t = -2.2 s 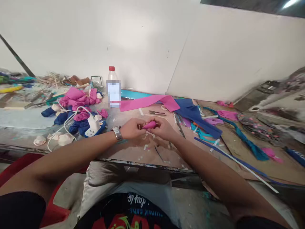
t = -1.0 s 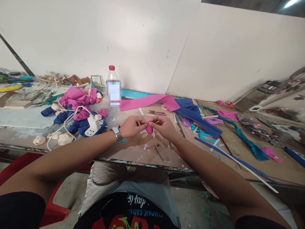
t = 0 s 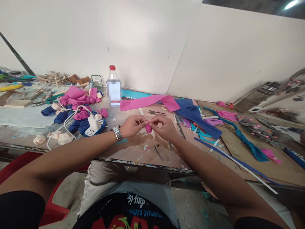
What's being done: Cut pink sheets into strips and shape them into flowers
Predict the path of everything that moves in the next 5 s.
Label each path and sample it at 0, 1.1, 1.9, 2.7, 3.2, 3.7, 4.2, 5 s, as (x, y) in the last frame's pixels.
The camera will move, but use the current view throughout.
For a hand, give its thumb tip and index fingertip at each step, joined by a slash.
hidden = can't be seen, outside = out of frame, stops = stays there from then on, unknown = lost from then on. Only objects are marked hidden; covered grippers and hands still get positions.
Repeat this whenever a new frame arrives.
small pink paper flower: (148, 128) (147, 127) (145, 125) stops

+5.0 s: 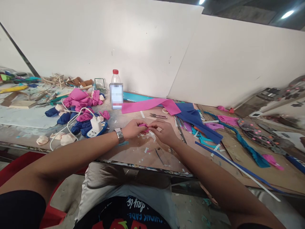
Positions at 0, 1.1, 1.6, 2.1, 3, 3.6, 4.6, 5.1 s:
left hand: (149, 129)/(148, 130) (148, 129)/(147, 130) (147, 128)/(148, 130) (147, 130)/(148, 130) (150, 124)/(148, 128) (149, 123)/(148, 126) (150, 127)/(149, 129) (151, 126)/(148, 129)

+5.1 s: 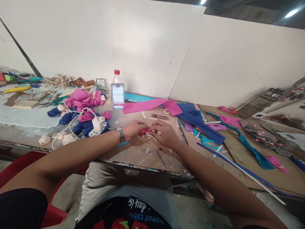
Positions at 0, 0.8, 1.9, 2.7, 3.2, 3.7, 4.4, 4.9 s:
small pink paper flower: (144, 130) (145, 126) stops
left hand: (153, 127)/(149, 130) (154, 127)/(153, 127) (154, 127)/(150, 126) (153, 130)/(151, 128) (153, 130)/(150, 128) (153, 129)/(151, 128) (154, 128)/(151, 126) (153, 128)/(150, 123)
right hand: (150, 132)/(148, 132) (151, 127)/(151, 128) (150, 129)/(150, 128) (150, 129)/(150, 129) (151, 129)/(150, 129) (152, 127)/(151, 128) (152, 127)/(153, 127) (152, 127)/(152, 126)

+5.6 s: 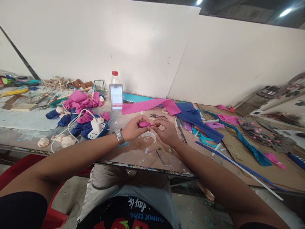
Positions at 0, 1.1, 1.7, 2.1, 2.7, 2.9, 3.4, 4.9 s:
small pink paper flower: (144, 124) (144, 123) (144, 123) (145, 123) (145, 122) (146, 122) (146, 123) (151, 121)

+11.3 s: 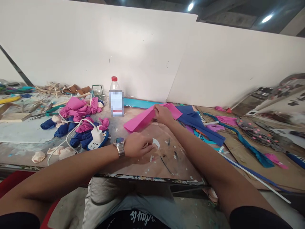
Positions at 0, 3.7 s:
long pink sheet: (152, 114) (149, 121)
left hand: (155, 146)/(148, 147) (147, 134)/(145, 127)

